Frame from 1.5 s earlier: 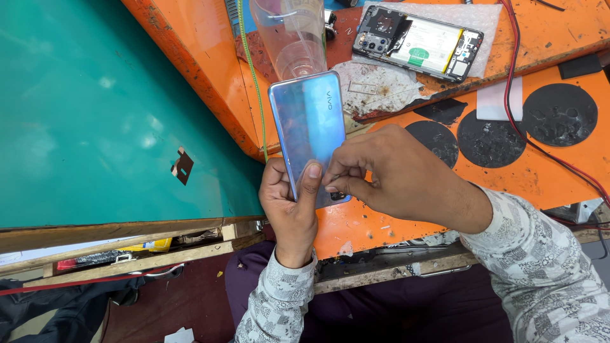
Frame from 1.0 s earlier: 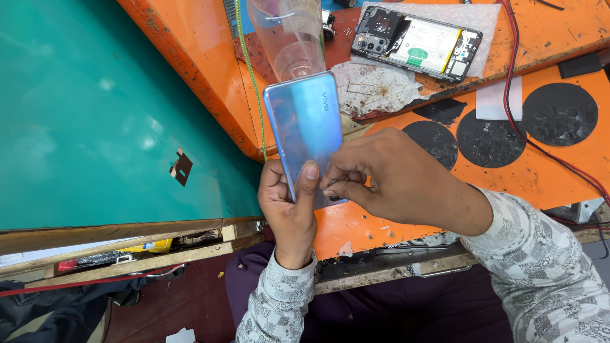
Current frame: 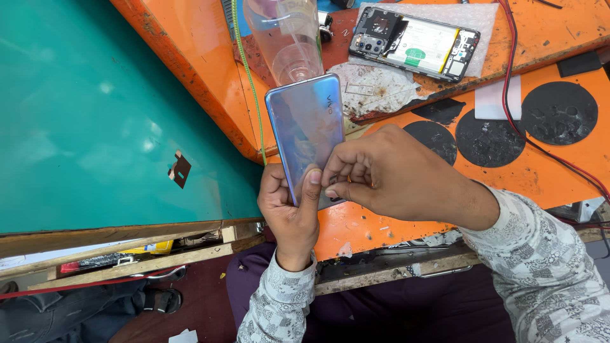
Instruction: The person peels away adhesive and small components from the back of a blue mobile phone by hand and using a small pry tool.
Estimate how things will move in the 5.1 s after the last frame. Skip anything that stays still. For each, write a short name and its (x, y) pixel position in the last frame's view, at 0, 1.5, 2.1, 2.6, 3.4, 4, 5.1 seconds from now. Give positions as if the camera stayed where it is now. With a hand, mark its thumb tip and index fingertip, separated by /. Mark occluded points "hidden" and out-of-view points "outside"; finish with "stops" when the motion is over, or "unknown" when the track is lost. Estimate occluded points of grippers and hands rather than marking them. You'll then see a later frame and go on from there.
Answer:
small thin metal pry blade: hidden (346, 197) (337, 184) (338, 186) (331, 184) (338, 190) (338, 188)
left hand: (315, 175)/(304, 175) (312, 174)/(305, 168) (303, 172)/(294, 173) (309, 174)/(299, 174) stops
right hand: (329, 197)/(329, 184) (342, 216)/(339, 210) (345, 191)/(338, 178) (342, 195)/(340, 184) (333, 195)/(327, 184) (332, 203)/(335, 197) (332, 199)/(332, 191)

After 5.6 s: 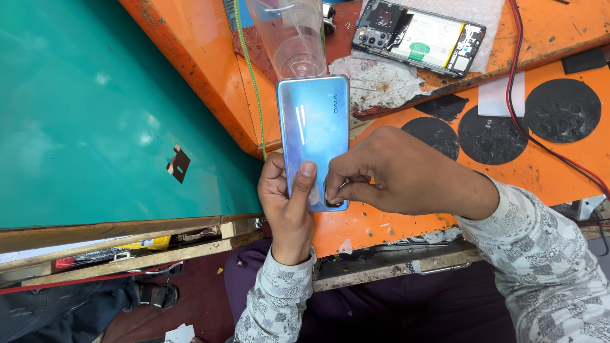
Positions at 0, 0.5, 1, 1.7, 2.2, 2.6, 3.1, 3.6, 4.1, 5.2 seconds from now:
small thin metal pry blade: (341, 187) (339, 186) (337, 185) (341, 195) (341, 197) (341, 199) (341, 201) (342, 202) hidden (339, 196)
left hand: (308, 166)/(299, 174) (309, 167)/(302, 170) (309, 169)/(301, 177) (306, 166)/(300, 170) (307, 165)/(302, 167) stops
right hand: (335, 199)/(336, 196) (336, 206)/(336, 204) (328, 197)/(330, 190) (338, 205)/(336, 203) (338, 205)/(336, 205) (338, 208)/(336, 208) (337, 209)/(337, 209) (338, 212)/(338, 212) (338, 214)/(338, 212) (333, 214)/(330, 207)

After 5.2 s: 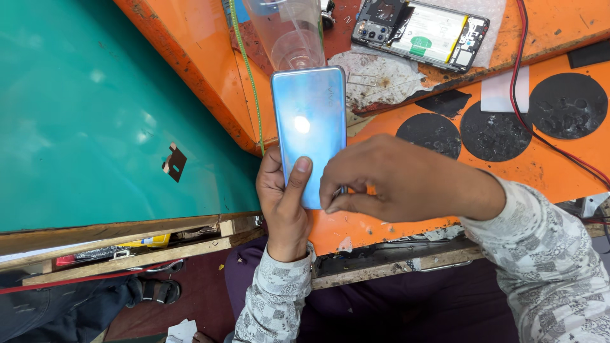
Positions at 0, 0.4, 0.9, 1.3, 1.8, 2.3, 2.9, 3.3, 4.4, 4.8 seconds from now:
blue Vivo phone back cover: (312, 139) (301, 136) (296, 135) (300, 136) (311, 139) (311, 140) (293, 133) (287, 131) (283, 132) (307, 136)
small thin metal pry blade: (338, 192) (339, 171) (338, 177) (343, 174) (346, 173) (342, 170) (337, 167) (323, 167) (321, 164) (336, 176)
left hand: (302, 161)/(299, 159) (296, 160)/(292, 162) (293, 161)/(290, 168) (299, 163)/(294, 170) (308, 167)/(300, 177) (301, 162)/(298, 163) (291, 162)/(291, 164) (288, 163)/(287, 166) (296, 164)/(288, 172) (310, 170)/(299, 175)
right hand: (332, 211)/(329, 204) (345, 185)/(340, 166) (338, 190)/(338, 176) (342, 186)/(340, 174) (346, 188)/(344, 181) (345, 210)/(346, 201) (344, 171)/(348, 159) (334, 180)/(341, 175) (334, 186)/(332, 173) (341, 184)/(354, 177)

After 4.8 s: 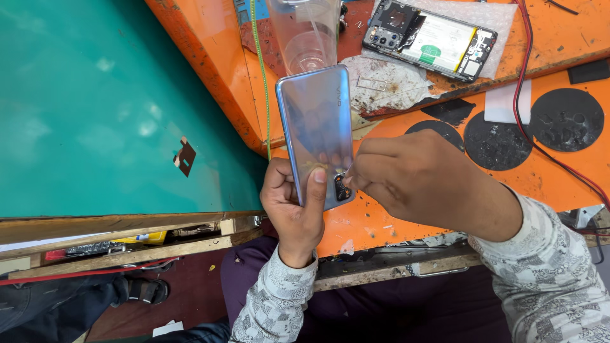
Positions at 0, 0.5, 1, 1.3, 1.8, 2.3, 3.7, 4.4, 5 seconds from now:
blue Vivo phone back cover: (317, 138) (339, 142) (337, 142) (322, 137) (330, 140) (322, 138) (299, 131) (285, 134) (272, 134)
left hand: (319, 172)/(307, 177) (333, 177)/(317, 183) (332, 176)/(318, 181) (325, 172)/(313, 177) (333, 171)/(319, 179) (329, 170)/(317, 179) (304, 163)/(296, 165) (305, 172)/(295, 175) (298, 169)/(285, 174)
right hand: (351, 187)/(365, 182) (366, 186)/(375, 179) (364, 196)/(363, 183) (359, 189)/(356, 176) (353, 201)/(367, 183) (355, 205)/(364, 188) (336, 282)/(324, 268) (339, 181)/(329, 153) (332, 218)/(336, 201)

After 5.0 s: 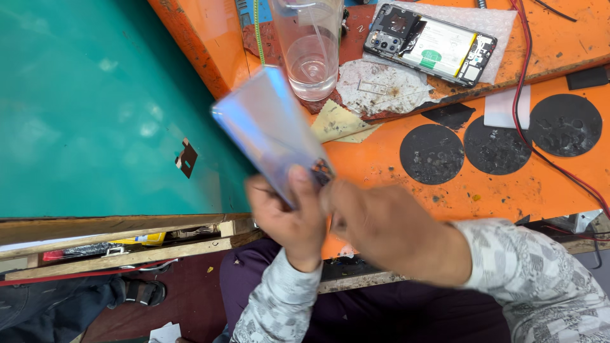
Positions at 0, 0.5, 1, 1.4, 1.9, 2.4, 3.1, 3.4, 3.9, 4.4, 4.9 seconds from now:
blue Vivo phone back cover: (274, 137) (283, 134) (283, 135) (289, 135) (294, 136) (299, 137) (313, 142) (314, 143) (319, 144) (327, 147) (334, 150)
small thin metal pry blade: hidden hidden hidden (356, 170) (350, 173) (361, 160) (363, 168) (364, 177) (366, 184) (370, 188) (371, 197)
left hand: (300, 173)/(287, 178) (295, 170)/(289, 172) (293, 172)/(287, 172) (299, 172)/(294, 175) (303, 172)/(297, 176) (306, 174)/(298, 179) (315, 177)/(304, 180) (314, 175)/(306, 176) (314, 174)/(309, 170) (318, 173)/(315, 163) (322, 174)/(319, 160)
right hand: (335, 221)/(338, 205) (377, 217)/(386, 197) (395, 186)/(366, 152) (361, 182)/(378, 172) (351, 179)/(354, 166) (352, 172)/(359, 166) (357, 183)/(359, 177) (357, 191)/(362, 181) (361, 199)/(363, 188) (365, 202)/(363, 191) (366, 208)/(364, 202)

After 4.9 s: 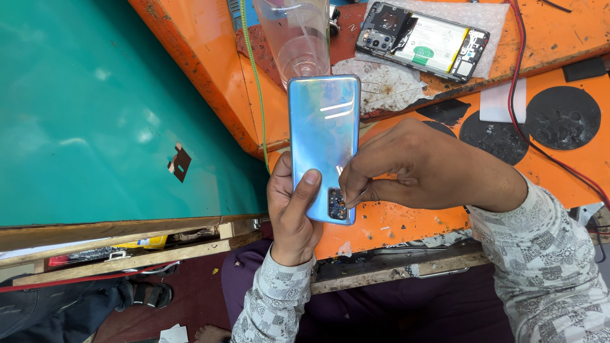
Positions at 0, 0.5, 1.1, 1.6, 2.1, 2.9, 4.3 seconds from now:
blue Vivo phone back cover: (324, 149) (296, 138) (276, 135) (291, 133) (291, 136) (284, 132) (301, 137)
left hand: (313, 172)/(311, 158) (296, 169)/(292, 171) (293, 166)/(285, 173) (306, 167)/(296, 172) (307, 167)/(296, 174) (294, 165)/(288, 169) (314, 168)/(303, 175)
right hand: (356, 204)/(353, 198) (343, 183)/(350, 171) (327, 176)/(327, 150) (333, 176)/(330, 160) (329, 195)/(339, 187) (329, 208)/(338, 195) (340, 207)/(344, 201)

